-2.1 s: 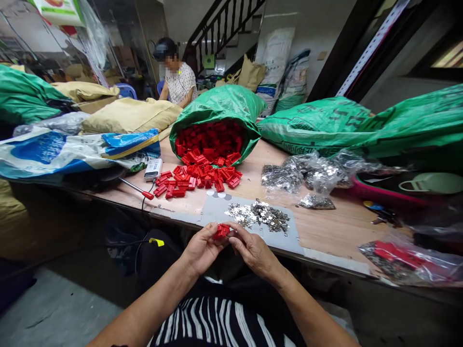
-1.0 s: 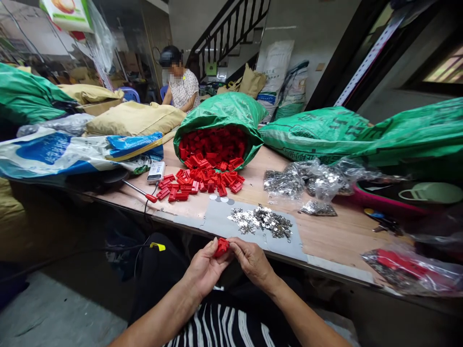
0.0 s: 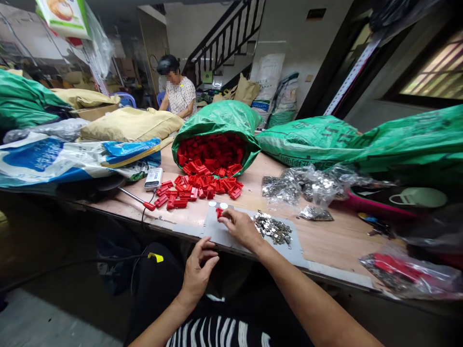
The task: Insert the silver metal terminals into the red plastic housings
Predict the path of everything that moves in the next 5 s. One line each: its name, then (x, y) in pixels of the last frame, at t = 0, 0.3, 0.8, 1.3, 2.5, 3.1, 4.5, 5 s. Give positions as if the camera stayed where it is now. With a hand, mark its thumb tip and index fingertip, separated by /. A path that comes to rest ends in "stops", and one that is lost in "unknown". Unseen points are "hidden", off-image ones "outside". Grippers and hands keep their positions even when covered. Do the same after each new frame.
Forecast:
red plastic housing: (219, 212) (219, 260) (223, 254) (227, 253) (231, 263) (236, 272) (226, 252) (232, 253)
small yellow-handled screwdriver: hidden hidden hidden hidden (252, 255) (253, 266) hidden (250, 243)
left hand: (217, 257)/(211, 239) (224, 261)/(223, 248) (225, 257)/(221, 241) (232, 261)/(225, 244) (235, 268)/(236, 251) (241, 280)/(240, 262) (231, 259)/(225, 244) (238, 260)/(234, 246)
right hand: (221, 219)/(221, 219) (225, 257)/(223, 261) (262, 236)/(259, 232) (256, 237)/(255, 238) (239, 257)/(244, 257) (244, 269)/(249, 268) (257, 237)/(257, 237) (238, 241)/(240, 246)

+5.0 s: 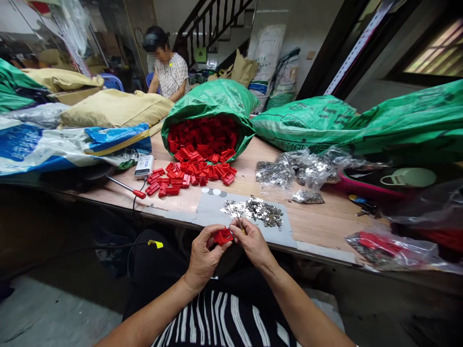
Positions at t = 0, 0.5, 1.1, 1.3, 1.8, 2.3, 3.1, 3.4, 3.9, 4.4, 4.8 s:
red plastic housing: (224, 236) (222, 238) (222, 232) (223, 236) (215, 224) (216, 224) (212, 223) (218, 229) (218, 232) (214, 244) hidden
small yellow-handled screwdriver: (241, 227) (240, 231) (241, 235) (239, 237) (229, 229) (228, 229) (237, 228) hidden hidden hidden hidden
left hand: (229, 242)/(225, 229) (226, 243)/(228, 229) (226, 240)/(223, 219) (230, 246)/(227, 227) (220, 228)/(223, 212) (220, 229)/(223, 217) (221, 229)/(218, 216) (215, 221)/(214, 226) (213, 224)/(219, 226) (212, 235)/(210, 243) (214, 250)/(212, 240)
right hand: (229, 225)/(231, 229) (229, 230)/(230, 229) (230, 234)/(233, 234) (228, 238)/(233, 236) (230, 230)/(225, 227) (230, 230)/(224, 229) (234, 229)/(228, 225) (230, 236)/(222, 222) (226, 236)/(219, 227) (227, 217)/(221, 214) (229, 190)/(230, 179)

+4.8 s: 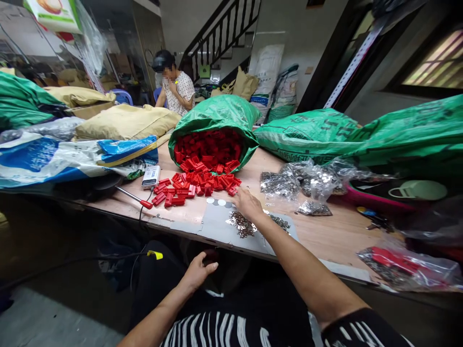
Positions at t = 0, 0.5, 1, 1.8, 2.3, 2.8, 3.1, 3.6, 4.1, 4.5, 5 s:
red plastic housing: hidden (227, 198) (224, 256) (223, 252) (222, 245) (225, 246) (227, 247) (227, 250) (226, 248) (225, 248) (231, 260)
small yellow-handled screwdriver: hidden hidden (244, 260) (247, 249) (249, 242) (244, 245) (241, 247) (241, 248) (242, 247) (246, 248) (245, 253)
silver metal terminal: hidden hidden hidden hidden (239, 239) (236, 242) hidden hidden hidden (237, 246) (235, 250)
left hand: (220, 264)/(217, 253) (220, 255)/(223, 248) (217, 249)/(221, 238) (223, 252)/(220, 241) (228, 252)/(222, 239) (230, 255)/(226, 240) (231, 255)/(228, 241) (231, 257)/(228, 243) (230, 256)/(226, 242) (230, 253)/(229, 241) (232, 251)/(232, 253)
right hand: (234, 201)/(234, 190) (226, 206)/(227, 197) (231, 266)/(227, 240) (258, 224)/(256, 224) (243, 242)/(242, 241) (240, 247)/(237, 247) (239, 249)/(238, 251) (238, 250)/(235, 251) (238, 252)/(233, 248) (240, 251)/(239, 252) (239, 256)/(236, 256)

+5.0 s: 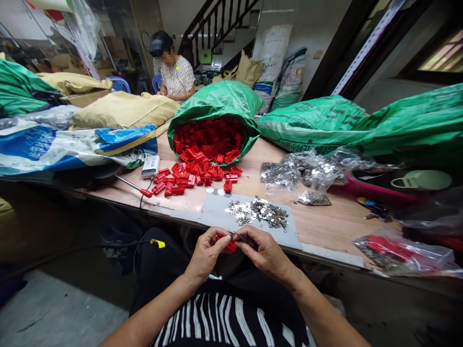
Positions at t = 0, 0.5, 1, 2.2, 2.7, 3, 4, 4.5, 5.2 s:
red plastic housing: (229, 246) (226, 235) (225, 237) (228, 240) (230, 244) (228, 247) (223, 241) (220, 234) (219, 232)
left hand: (231, 237)/(230, 239) (231, 238)/(231, 232) (227, 242)/(225, 227) (230, 246)/(228, 232) (233, 250)/(233, 236) (233, 253)/(231, 240) (227, 249)/(219, 234) (222, 239)/(217, 224) (221, 234)/(218, 220)
right hand: (238, 242)/(235, 242) (240, 237)/(238, 237) (239, 239)/(236, 241) (240, 236)/(243, 239) (236, 240)/(244, 240) (234, 243)/(239, 242) (240, 234)/(238, 231) (243, 223)/(242, 225) (245, 221)/(244, 223)

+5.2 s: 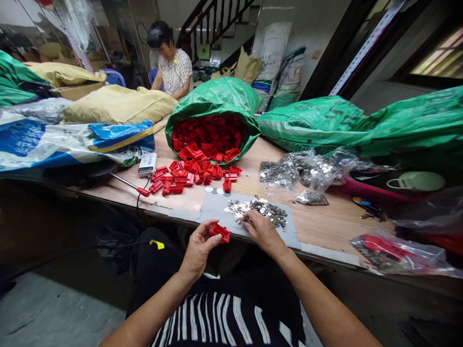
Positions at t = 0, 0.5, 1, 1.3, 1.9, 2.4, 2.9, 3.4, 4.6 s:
red plastic housing: (219, 232) (222, 230) (224, 233) (226, 234) (215, 220) (216, 221) (217, 221) (213, 221) (220, 247)
small yellow-handled screwdriver: hidden (243, 229) (244, 229) (243, 235) (237, 225) (229, 227) (233, 226) (238, 225) hidden
left hand: (221, 235)/(218, 220) (224, 234)/(221, 218) (224, 234)/(224, 218) (228, 237)/(226, 221) (219, 226)/(221, 212) (220, 227)/(224, 213) (221, 227)/(224, 216) (220, 226)/(218, 215) (225, 242)/(219, 244)
right hand: (244, 221)/(244, 222) (233, 231)/(238, 229) (233, 228)/(238, 230) (232, 236)/(237, 233) (234, 227)/(228, 222) (230, 228)/(225, 227) (229, 228)/(224, 229) (237, 228)/(229, 221) (234, 214)/(229, 210)

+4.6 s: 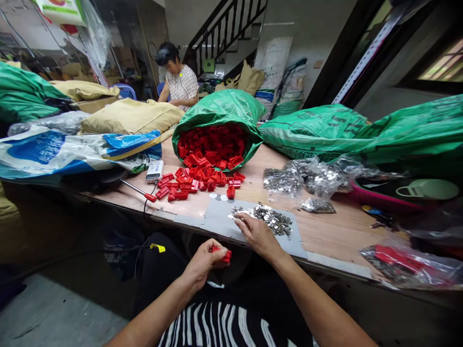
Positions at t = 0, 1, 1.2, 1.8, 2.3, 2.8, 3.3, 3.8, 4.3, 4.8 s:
red plastic housing: (231, 192) (222, 243) (228, 246) (224, 240) (228, 242) (230, 244) (229, 243) stops
small yellow-handled screwdriver: hidden (237, 247) (244, 242) (246, 241) (248, 240) (249, 245) (271, 229) (269, 233) (270, 234) (252, 240)
left hand: (228, 249)/(222, 251) (227, 250)/(228, 237) (229, 252)/(229, 240) (228, 246)/(222, 233) (234, 250)/(231, 230) (235, 250)/(233, 230) (233, 248)/(230, 229) (230, 246)/(227, 228) (232, 249)/(227, 232) (235, 248)/(226, 236)
right hand: (237, 221)/(232, 217) (225, 245)/(227, 250) (240, 243)/(237, 241) (257, 228)/(257, 231) (236, 243)/(240, 241) (235, 247)/(241, 246) (263, 227)/(265, 226) (264, 232)/(267, 239) (262, 232)/(260, 231) (244, 240)/(245, 241)

